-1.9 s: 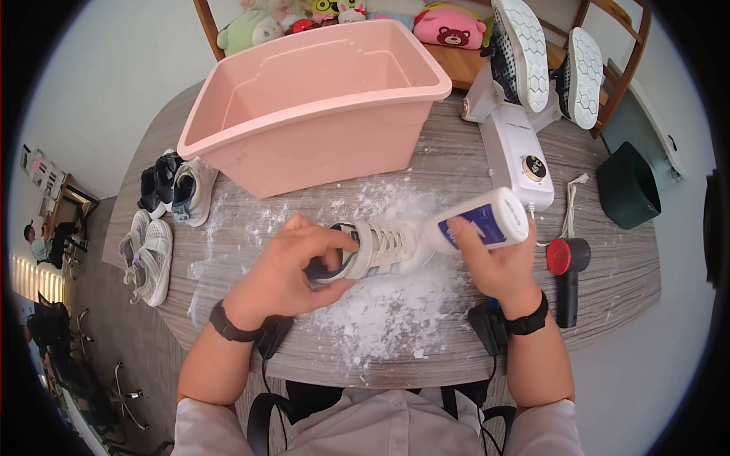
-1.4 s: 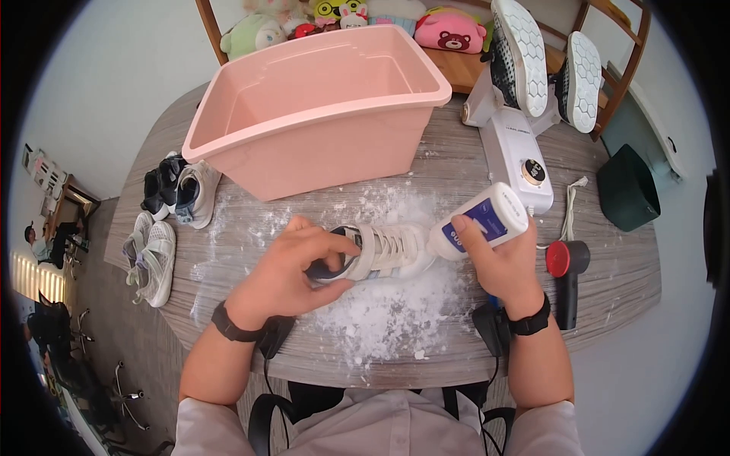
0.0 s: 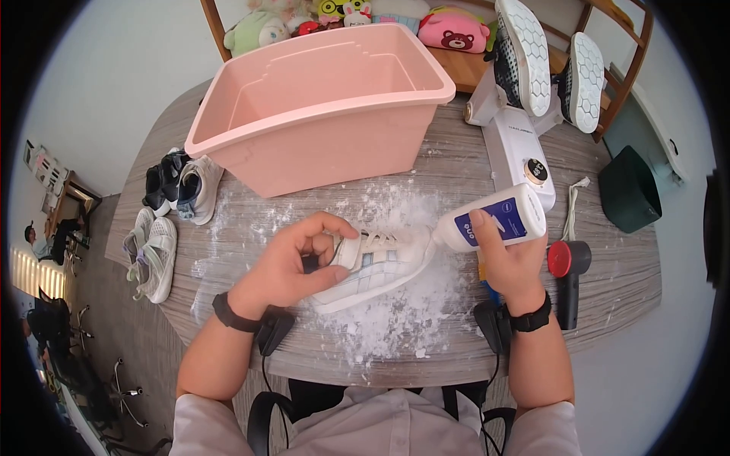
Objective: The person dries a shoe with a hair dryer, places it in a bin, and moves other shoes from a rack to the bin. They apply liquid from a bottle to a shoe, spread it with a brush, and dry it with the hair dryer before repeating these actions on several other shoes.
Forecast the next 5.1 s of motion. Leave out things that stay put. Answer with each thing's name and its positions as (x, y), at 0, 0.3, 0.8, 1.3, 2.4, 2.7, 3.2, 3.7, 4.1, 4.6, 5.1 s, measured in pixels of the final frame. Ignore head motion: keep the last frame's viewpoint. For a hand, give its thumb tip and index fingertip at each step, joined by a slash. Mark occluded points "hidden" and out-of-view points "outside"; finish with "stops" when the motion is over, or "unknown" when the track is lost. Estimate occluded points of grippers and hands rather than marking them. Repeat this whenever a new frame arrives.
white bottle with blue label: (493, 221) (489, 223) (482, 240) (482, 246) (475, 257) (468, 261) (458, 273) (448, 280) (463, 275) (477, 250) (478, 251)
left hand: (345, 278)/(352, 238) (341, 270)/(352, 230) (341, 264)/(358, 226) (345, 270)/(360, 234) (352, 298)/(375, 256) (354, 306)/(379, 259) (354, 304)/(379, 258) (353, 301)/(377, 247) (347, 294)/(367, 233) (344, 273)/(361, 224) (345, 268)/(362, 226)
right hand: (467, 218)/(474, 215) (466, 218)/(471, 214) (458, 233)/(467, 223) (450, 247)/(458, 232) (435, 264)/(445, 247) (431, 269)/(439, 252) (421, 285)/(428, 260) (411, 295)/(416, 271) (424, 289)/(429, 267) (442, 257)/(453, 236) (444, 258)/(455, 242)

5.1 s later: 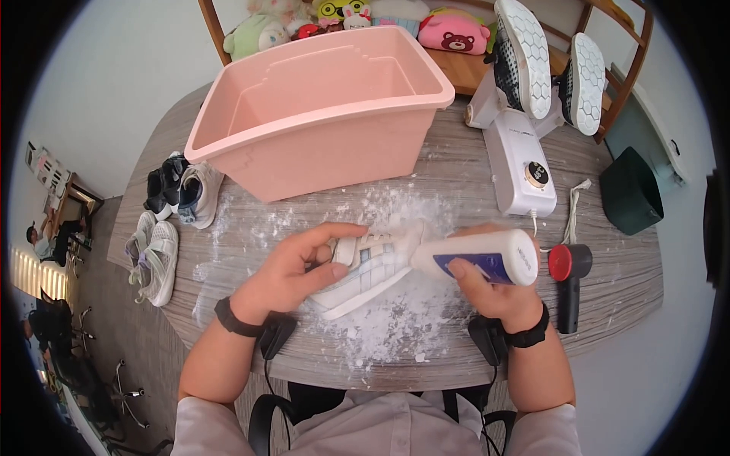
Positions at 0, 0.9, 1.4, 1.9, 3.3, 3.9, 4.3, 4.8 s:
white bottle with blue label: (477, 258) (461, 276) (455, 278) (443, 290) (456, 288) (466, 278) (455, 283) (448, 297)
left hand: (344, 273)/(361, 231) (345, 278)/(364, 235) (345, 302)/(366, 245) (346, 300)/(367, 241) (344, 291)/(362, 240) (350, 292)/(360, 227) (350, 291)/(362, 230) (348, 308)/(367, 243)
right hand: (442, 264)/(454, 248) (419, 283)/(432, 256) (415, 285)/(428, 254) (403, 300)/(413, 263) (419, 295)/(427, 274) (428, 283)/(436, 263) (409, 299)/(417, 269) (410, 310)/(414, 280)

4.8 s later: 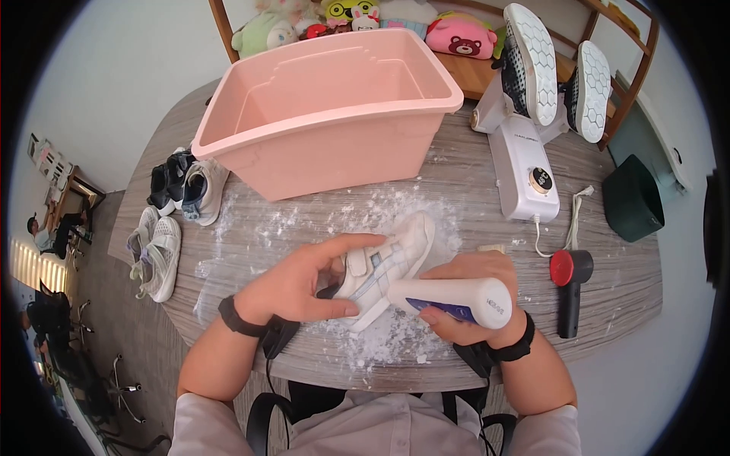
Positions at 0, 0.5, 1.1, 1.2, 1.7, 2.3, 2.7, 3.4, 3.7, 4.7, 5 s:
white sneaker with blue stripes: (381, 267) (384, 269) (387, 265) (387, 265) (384, 267) (381, 271) (393, 264) (397, 263) (400, 263) (396, 259) (377, 239)
white bottle with blue label: (453, 300) (465, 293) (426, 320) (427, 318) (442, 309) (457, 299) (435, 327) (425, 344) (438, 330) (443, 352) (426, 350)
left hand: (352, 308)/(373, 244) (352, 327)/(378, 247) (351, 329)/(379, 249) (349, 325)/(382, 247) (349, 328)/(378, 249) (337, 336)/(378, 246) (350, 329)/(383, 250) (352, 330)/(388, 250) (357, 331)/(394, 252) (359, 325)/(377, 258) (364, 308)/(368, 250)
right hand: (414, 311)/(420, 282) (432, 298)/(438, 277) (392, 334)/(399, 291) (395, 334)/(400, 292) (403, 325)/(409, 287) (420, 310)/(428, 284) (405, 338)/(406, 310) (390, 353)/(398, 319) (400, 348)/(404, 308) (406, 361)/(407, 323) (399, 360)/(400, 320)

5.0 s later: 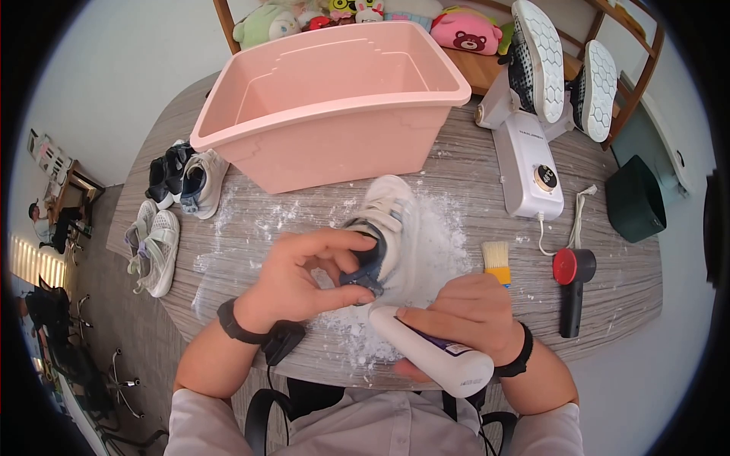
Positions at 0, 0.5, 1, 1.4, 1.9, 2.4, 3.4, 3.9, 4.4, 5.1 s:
white sneaker with blue stripes: (381, 234) (358, 231) (365, 236) (359, 238) (365, 237) (358, 236) (380, 228) (379, 233) stops
white bottle with blue label: (433, 350) (469, 312) (534, 312) (523, 312) (532, 285) stops
black and red hair dryer: (573, 278) (573, 278) (573, 278) (573, 278) (573, 284) (524, 327) (354, 301) (365, 312) (371, 310) (374, 323)
left hand: (366, 305)/(372, 245) (367, 299)/(371, 278) (360, 305)/(357, 290) (357, 309)/(326, 288) (359, 306)/(343, 288) (352, 301)/(335, 281) (362, 312)/(370, 261) (357, 315)/(367, 263) stops
right hand: (403, 360)/(405, 318) (430, 321)/(439, 282) (534, 314)/(530, 285) (544, 314)/(540, 290) (564, 299)/(581, 295) (555, 336)/(526, 319) (429, 315)/(408, 309) (437, 328)/(419, 318) (442, 320)/(419, 304) (437, 342)/(422, 316)

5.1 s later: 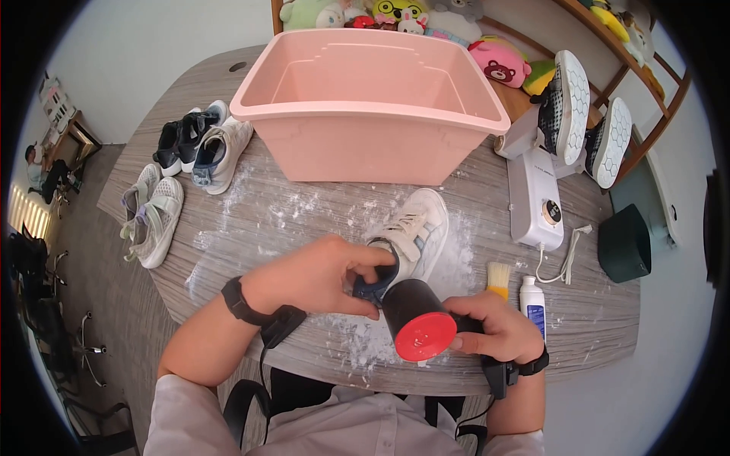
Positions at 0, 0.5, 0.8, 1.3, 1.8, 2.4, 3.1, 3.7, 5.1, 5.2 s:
white sneaker with blue stripes: (408, 241) (406, 239) (403, 240) (399, 238) (398, 237) (392, 244) (392, 249) (388, 246) (397, 251) (394, 251)
black and red hair dryer: (422, 321) (425, 318) (425, 308) (433, 288) (436, 286) (444, 267) (471, 248) (453, 268) (484, 263) (477, 264)
left hand: (368, 320)/(388, 267) (366, 310)/(377, 274) (357, 298)/(354, 285) (355, 296)/(356, 281) (371, 287)/(359, 274) (363, 281)/(359, 265) (361, 279)/(361, 261) (355, 274)/(350, 266) (350, 279)/(373, 262) (354, 281)/(377, 257)
right hand: (448, 347)/(433, 323) (451, 338)/(437, 318) (450, 324)/(438, 303) (455, 310)/(442, 298) (459, 305)/(447, 293) (465, 293)/(452, 283) (490, 267)/(466, 272) (477, 287)/(463, 283) (504, 278)/(487, 283) (500, 274)/(486, 282)

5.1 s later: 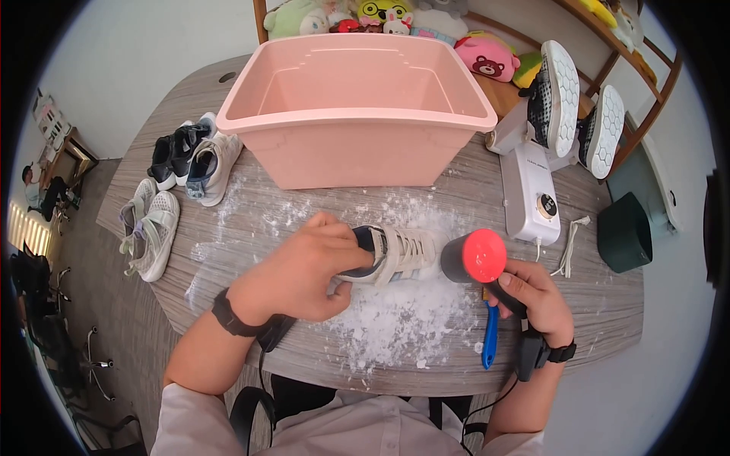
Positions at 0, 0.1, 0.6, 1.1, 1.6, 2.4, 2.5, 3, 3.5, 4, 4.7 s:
white sneaker with blue stripes: (388, 254) (384, 255) (393, 247) (394, 249) (393, 262) (388, 261) (384, 262) (390, 263) (389, 267) (390, 291) (390, 314)
black and red hair dryer: (478, 262) (471, 264) (477, 256) (479, 256) (476, 289) (439, 279) (433, 266) (451, 293) (445, 271) (453, 245) (429, 292)
left hand: (343, 285)/(365, 267) (347, 286)/(368, 262) (357, 272)/(372, 245) (373, 273)/(378, 256) (364, 288)/(364, 276) (372, 281)/(343, 276) (371, 279)/(338, 275) (372, 280)/(348, 277) (371, 278)/(372, 279) (371, 292)/(385, 274) (377, 310)/(395, 279)
right hand: (498, 276)/(482, 282) (494, 272)/(481, 281) (501, 266)/(486, 272) (500, 271)/(483, 275) (506, 297)/(484, 298) (470, 300)/(458, 296) (463, 289)/(450, 292) (485, 300)/(459, 301) (476, 282)/(450, 282) (480, 261)/(456, 268) (468, 305)/(446, 299)

